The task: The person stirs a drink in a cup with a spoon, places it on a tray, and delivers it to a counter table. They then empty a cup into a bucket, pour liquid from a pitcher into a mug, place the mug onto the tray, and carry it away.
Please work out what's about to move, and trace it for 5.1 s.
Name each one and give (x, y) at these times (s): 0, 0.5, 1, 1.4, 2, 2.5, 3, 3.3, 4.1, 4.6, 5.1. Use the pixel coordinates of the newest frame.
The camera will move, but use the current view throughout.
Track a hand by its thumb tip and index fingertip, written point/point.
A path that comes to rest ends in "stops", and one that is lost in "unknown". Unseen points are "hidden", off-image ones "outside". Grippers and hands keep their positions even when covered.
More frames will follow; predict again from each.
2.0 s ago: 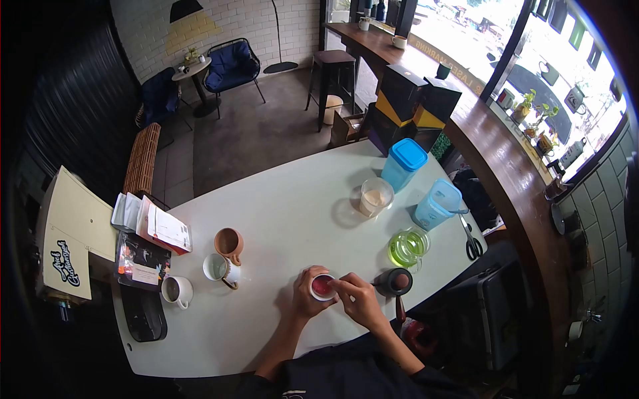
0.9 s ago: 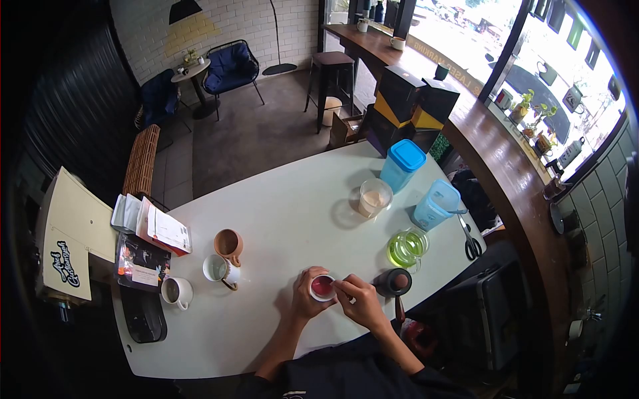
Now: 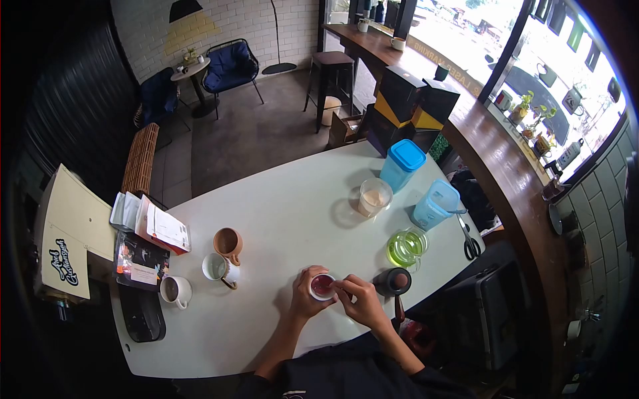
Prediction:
metal spoon: (332, 285) (331, 285) (333, 285) (335, 282) (334, 283) (336, 283) (333, 285) (334, 284) (337, 291) (343, 290) (408, 261)
right hand: (338, 290)/(333, 285) (338, 292)/(334, 286) (343, 290)/(336, 283) (342, 290)/(336, 284) (343, 289)/(338, 284) (342, 288)/(338, 283) (341, 291)/(336, 285) (342, 289)/(337, 284) (348, 295)/(343, 289) (360, 296)/(356, 289) (438, 270)/(430, 264)

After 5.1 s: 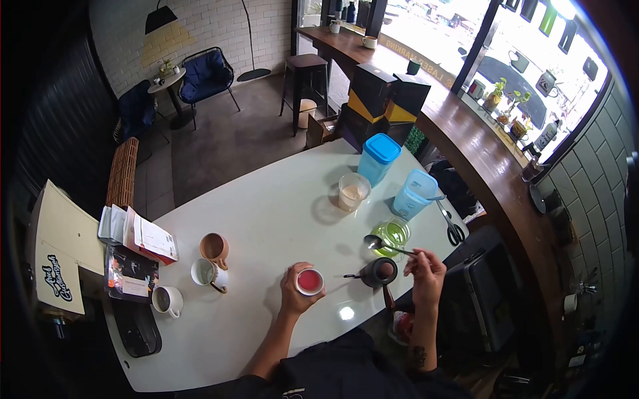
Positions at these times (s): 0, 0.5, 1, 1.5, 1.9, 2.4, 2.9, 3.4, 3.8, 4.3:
metal spoon: (391, 248) (422, 229) (416, 228) (403, 238) stops
right hand: (421, 254)/(413, 250) (441, 231)/(435, 229) (432, 227)/(427, 226) (412, 233)/(410, 234) (409, 234)/(408, 234) (411, 235)/(409, 234) (410, 247)/(408, 245) (386, 295)/(389, 257) (381, 298)/(390, 256) (389, 294)/(394, 257)

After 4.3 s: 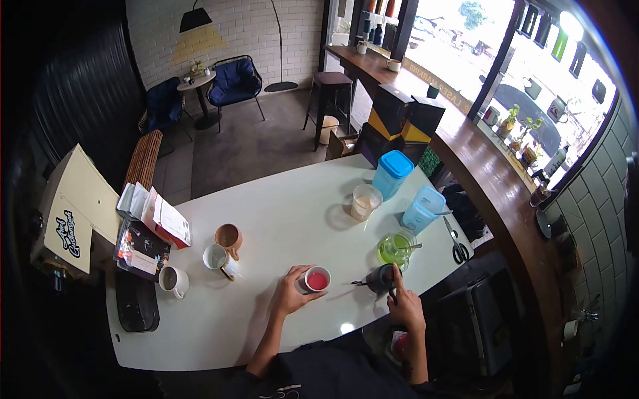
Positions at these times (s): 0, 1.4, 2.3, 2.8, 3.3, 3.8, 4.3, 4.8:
round dark brown tray: hidden hidden outside outside outside outside (365, 398) (295, 379)
left hand: (325, 292)/(314, 268) (329, 286)/(317, 265) outside outside outside outside outside outside/(272, 398)
right hand: (390, 301)/(398, 265) (384, 300)/(410, 269) outside outside outside outside outside/(426, 394) (344, 356)/(342, 345)

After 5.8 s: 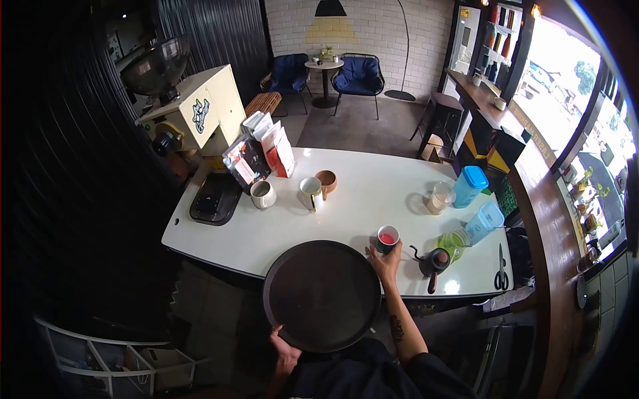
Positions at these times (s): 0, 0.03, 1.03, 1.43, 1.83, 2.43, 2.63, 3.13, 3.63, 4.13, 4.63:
teal cup with white interior: (386, 239) (386, 239) (316, 278) (288, 288) (235, 300) (174, 292) (161, 274) (137, 228) (147, 196) (171, 160) (200, 123)
round dark brown tray: (321, 296) (322, 296) (316, 290) (288, 296) (230, 306) (168, 298) (154, 280) (133, 231) (146, 196) (170, 159) (198, 121)
left hand: (279, 325)/(289, 314) (279, 325)/(288, 313) (272, 322)/(284, 310) (256, 340)/(264, 325) (220, 355)/(222, 342) (152, 328)/(155, 321) (142, 309)/(143, 305) (117, 242)/(119, 247) (132, 195)/(136, 194) (159, 155)/(163, 155) (190, 118)/(195, 117)
right hand: (371, 246)/(394, 236) (371, 245)/(392, 235) (311, 290)/(321, 264) (291, 296)/(291, 252) (249, 262)/(250, 244) (189, 266)/(191, 258) (174, 250)/(176, 243) (151, 212)/(157, 208) (161, 194)/(166, 191) (183, 162)/(189, 160) (208, 126)/(214, 125)

